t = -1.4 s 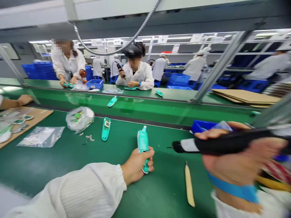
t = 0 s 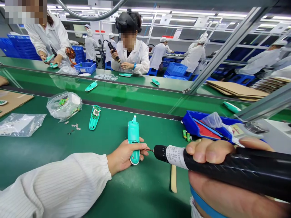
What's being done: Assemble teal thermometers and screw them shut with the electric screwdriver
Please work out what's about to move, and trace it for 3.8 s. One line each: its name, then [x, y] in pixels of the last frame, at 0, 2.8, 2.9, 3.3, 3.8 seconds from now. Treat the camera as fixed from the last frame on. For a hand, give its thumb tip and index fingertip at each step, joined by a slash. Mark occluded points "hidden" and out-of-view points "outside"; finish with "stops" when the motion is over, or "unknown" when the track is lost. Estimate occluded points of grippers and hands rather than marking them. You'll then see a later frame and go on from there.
teal and white thermometer with white tip: [134, 140] [140, 147] stops
black electric screwdriver: hidden [228, 169] [228, 169] [247, 173] [269, 178]
left hand: [148, 145]/[143, 141] [144, 134]/[146, 151] [144, 135]/[146, 151] [144, 134]/[147, 151] [145, 137]/[147, 151]

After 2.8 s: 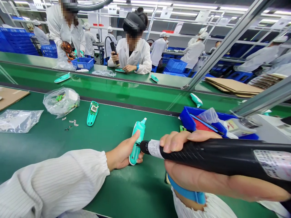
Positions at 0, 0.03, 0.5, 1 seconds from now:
black electric screwdriver: [218, 157] [218, 157] [235, 161] [254, 165]

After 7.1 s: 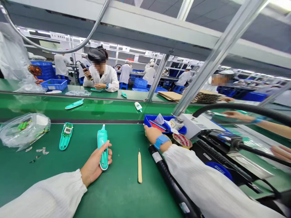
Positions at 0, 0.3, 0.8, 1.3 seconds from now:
teal and white thermometer with white tip: [103, 147] [104, 150] [104, 151] [98, 142]
left hand: [109, 142]/[111, 145] [112, 147]/[113, 147] [111, 148]/[112, 147] [99, 132]/[108, 142]
right hand: [143, 133]/[144, 130] [141, 136]/[143, 132] [135, 132]/[137, 129] [104, 151]/[103, 141]

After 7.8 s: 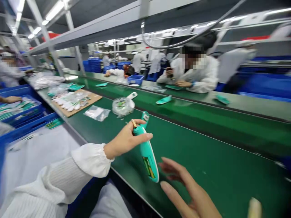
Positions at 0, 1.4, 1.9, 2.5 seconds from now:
teal and white thermometer with brass tip: [146, 153] [202, 151] [231, 142] [200, 149]
single green battery: [148, 168] hidden [189, 145] hidden
left hand: [150, 135]/[145, 123] [172, 140]/[175, 134] [184, 149]/[185, 136] [197, 154]/[187, 144]
right hand: [171, 175]/[168, 155] [203, 148]/[202, 143] [218, 146]/[217, 143] [208, 148]/[201, 151]

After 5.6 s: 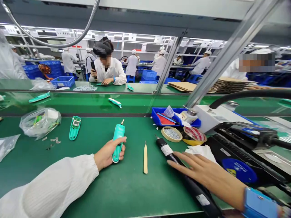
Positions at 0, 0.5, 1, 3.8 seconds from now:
black electric screwdriver: [186, 174] [177, 162] [164, 143] [165, 176]
teal and white thermometer with brass tip: [118, 142] [118, 144] [120, 149] [120, 150]
left hand: [126, 136]/[125, 141] [118, 133]/[124, 139] [120, 137]/[128, 145] [131, 151]/[127, 146]

